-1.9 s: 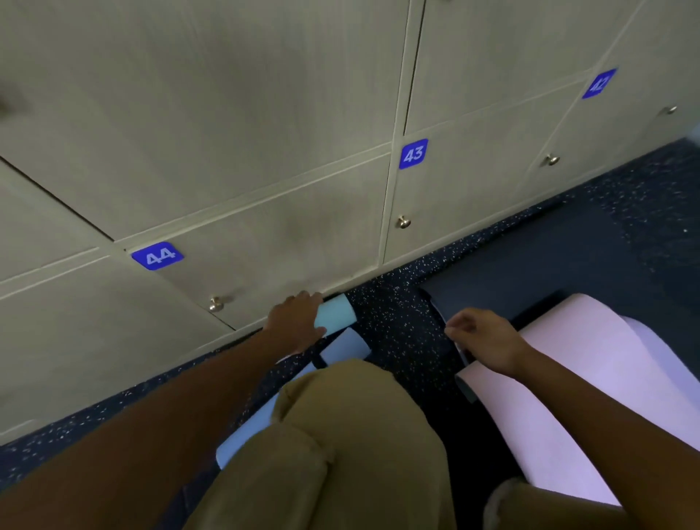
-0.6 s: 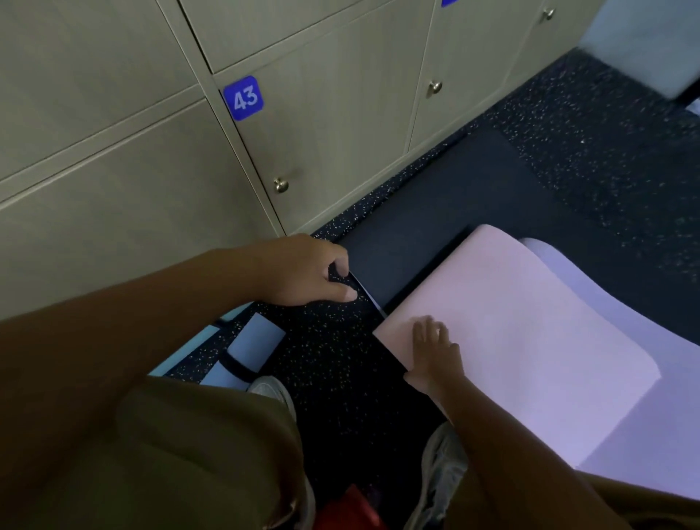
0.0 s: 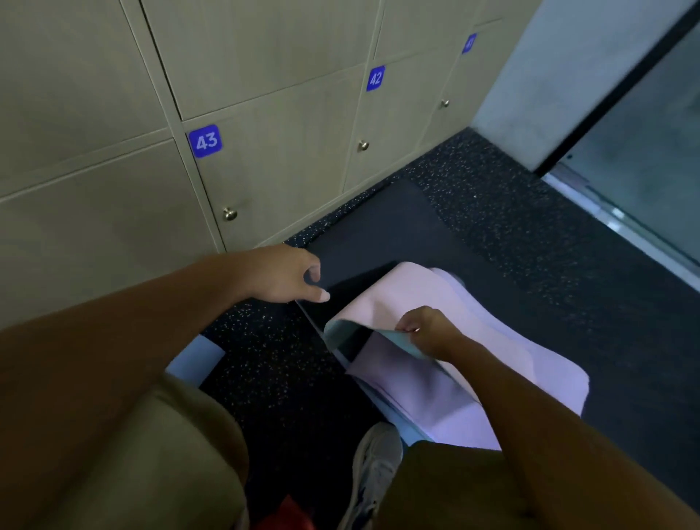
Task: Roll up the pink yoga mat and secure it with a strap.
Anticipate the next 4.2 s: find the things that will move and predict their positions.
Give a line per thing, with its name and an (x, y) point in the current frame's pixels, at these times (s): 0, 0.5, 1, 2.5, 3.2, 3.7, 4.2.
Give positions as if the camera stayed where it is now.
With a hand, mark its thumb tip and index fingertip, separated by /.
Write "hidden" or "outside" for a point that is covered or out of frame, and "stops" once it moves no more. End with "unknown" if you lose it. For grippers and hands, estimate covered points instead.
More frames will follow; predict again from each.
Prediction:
pink yoga mat with teal underside: (427, 306) (441, 301) (430, 318) (463, 396) outside hidden hidden
left hand: (327, 296)/(317, 280) (420, 290)/(390, 255) (393, 288)/(381, 282) (502, 441)/(469, 353) unknown
right hand: (415, 335)/(401, 334) (485, 276)/(464, 263) (446, 270)/(448, 259) (490, 388)/(493, 378) unknown

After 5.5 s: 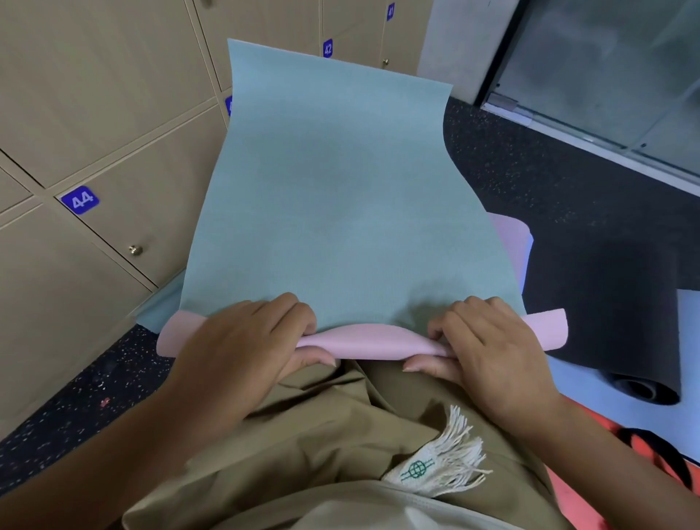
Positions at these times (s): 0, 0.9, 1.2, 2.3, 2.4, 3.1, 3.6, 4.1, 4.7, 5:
pink yoga mat with teal underside: (348, 235) (350, 207) (345, 195) (339, 174) (340, 173) (343, 169) (341, 165) (342, 161) (341, 153) (340, 160)
left hand: (337, 348)/(297, 336) (339, 302)/(300, 292) (322, 282)/(302, 283) (325, 245)/(311, 232) (327, 255)/(318, 237) (326, 214)/(326, 227) (330, 219)/(317, 210) (330, 223)/(322, 207) (330, 187)/(331, 176) (337, 198)/(323, 184)
right hand: (405, 349)/(442, 335) (398, 303)/(438, 296) (386, 283)/(415, 278) (388, 238)/(403, 246) (388, 234)/(403, 245) (395, 217)/(408, 225) (387, 212)/(396, 217) (389, 185)/(399, 194) (389, 186)/(396, 191) (384, 174)/(391, 191)

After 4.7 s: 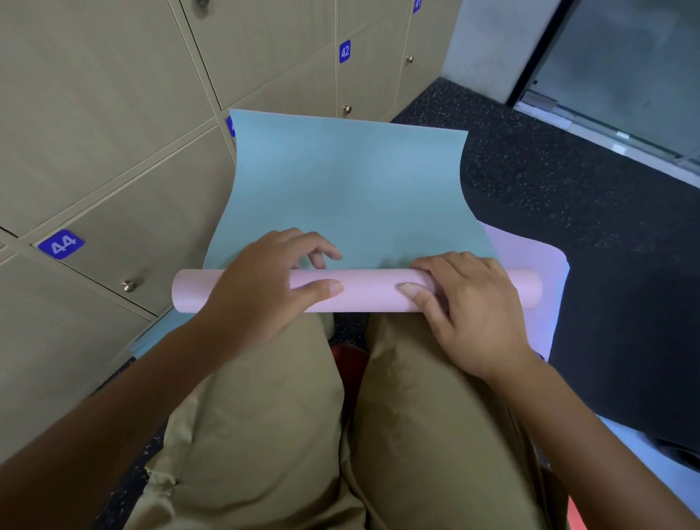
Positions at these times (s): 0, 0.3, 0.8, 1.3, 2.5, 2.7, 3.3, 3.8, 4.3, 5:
pink yoga mat with teal underside: (352, 229) (351, 234) (355, 230) (356, 220) (377, 253) (376, 324) (372, 487) (363, 463) (357, 449) (362, 421)
left hand: (336, 280)/(338, 260) (346, 292)/(329, 262) (345, 251)/(339, 247) (348, 250)/(338, 229) (370, 298)/(332, 235) (381, 404)/(337, 315) outside outside/(352, 493) outside/(357, 459) (362, 489)/(353, 410)
right hand: (413, 277)/(421, 272) (408, 258)/(415, 266) (402, 272)/(417, 247) (399, 231)/(409, 242) (414, 285)/(449, 233) (413, 369)/(450, 296) outside/(468, 495) outside/(444, 465) (426, 467)/(445, 437) (426, 418)/(428, 404)

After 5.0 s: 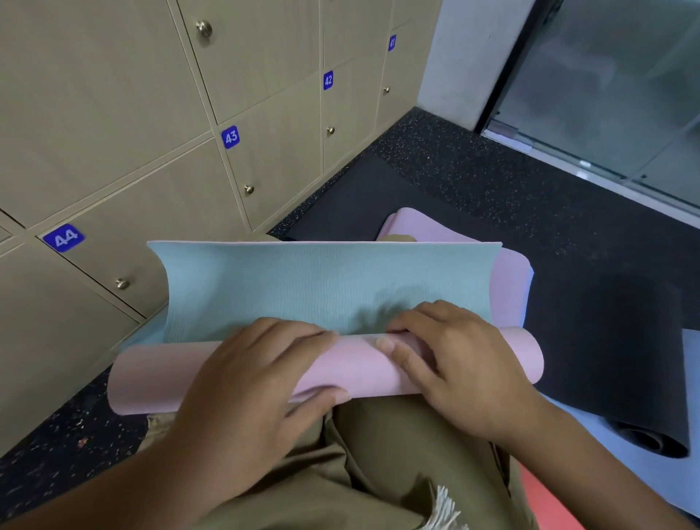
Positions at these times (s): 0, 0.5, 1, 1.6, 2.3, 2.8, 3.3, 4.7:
pink yoga mat with teal underside: (339, 344) (345, 324) (349, 305) (344, 286) (364, 258) (357, 242) (358, 230) (348, 240)
left hand: (338, 387)/(332, 338) (339, 329)/(336, 312) (329, 334)/(336, 301) (344, 313)/(326, 265) (373, 278)/(358, 238) (380, 273)/(352, 222) (364, 261)/(346, 221) (384, 256)/(347, 203)
right hand: (387, 335)/(393, 338) (394, 328)/(405, 313) (388, 282)/(393, 298) (403, 288)/(412, 266) (399, 235)/(398, 244) (434, 236)/(444, 215) (441, 218)/(461, 195) (361, 162)/(333, 100)

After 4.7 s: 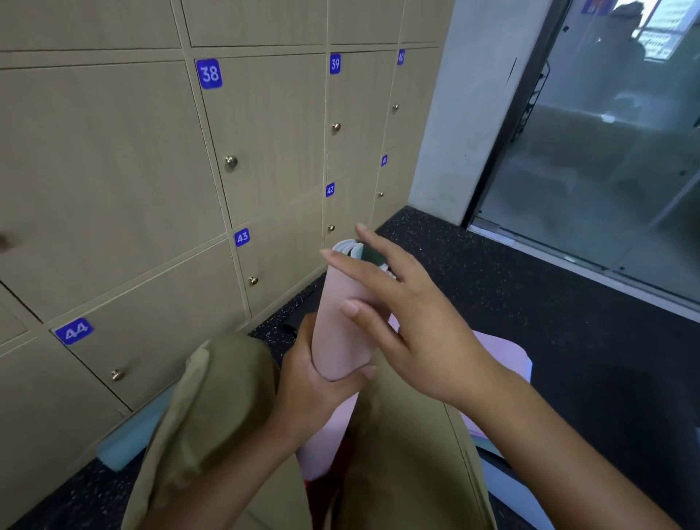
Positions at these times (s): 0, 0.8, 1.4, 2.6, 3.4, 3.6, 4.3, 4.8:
pink yoga mat with teal underside: (339, 355) (423, 339) (380, 375) (387, 379) (384, 379) (384, 379) (378, 380) (374, 377)
black loop strap: hidden hidden outside outside outside (611, 516) (584, 446) (545, 414)
left hand: (373, 365)/(340, 314) (443, 382)/(438, 303) (516, 467)/(511, 391) (509, 465)/(499, 395) (507, 466)/(497, 394) (506, 467)/(495, 395) (507, 461)/(495, 384) (513, 454)/(493, 378)
right hand: (349, 299)/(327, 251) (497, 337)/(507, 289) (596, 447)/(593, 412) outside outside/(588, 499) (606, 507)/(573, 472) (569, 439)/(547, 405) (530, 413)/(537, 378)

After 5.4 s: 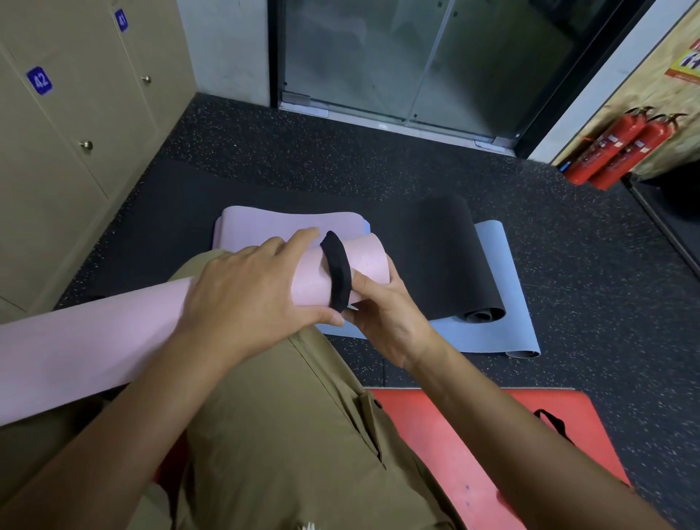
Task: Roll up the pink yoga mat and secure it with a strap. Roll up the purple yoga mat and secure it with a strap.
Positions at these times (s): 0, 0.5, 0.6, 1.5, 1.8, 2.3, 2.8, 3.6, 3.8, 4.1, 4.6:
pink yoga mat with teal underside: (164, 326) (155, 311) (156, 310) (199, 282) (111, 207) outside outside outside stops
black loop strap: (338, 273) (326, 261) (317, 263) (238, 244) (179, 175) outside outside outside stops
left hand: (350, 318)/(319, 228) (367, 294)/(342, 229) (355, 290)/(328, 235) (271, 277)/(251, 218) (167, 251)/(134, 150) outside outside outside outside outside (118, 248)/(104, 245)
right hand: (336, 274)/(345, 249) (336, 271)/(338, 243) (340, 267)/(341, 243) (310, 201)/(316, 187) (245, 103)/(254, 105) (85, 136)/(105, 112) (75, 240)/(71, 236) (110, 259)/(110, 259) (111, 262)/(109, 261) (148, 245)/(151, 244) (202, 280)/(199, 260)

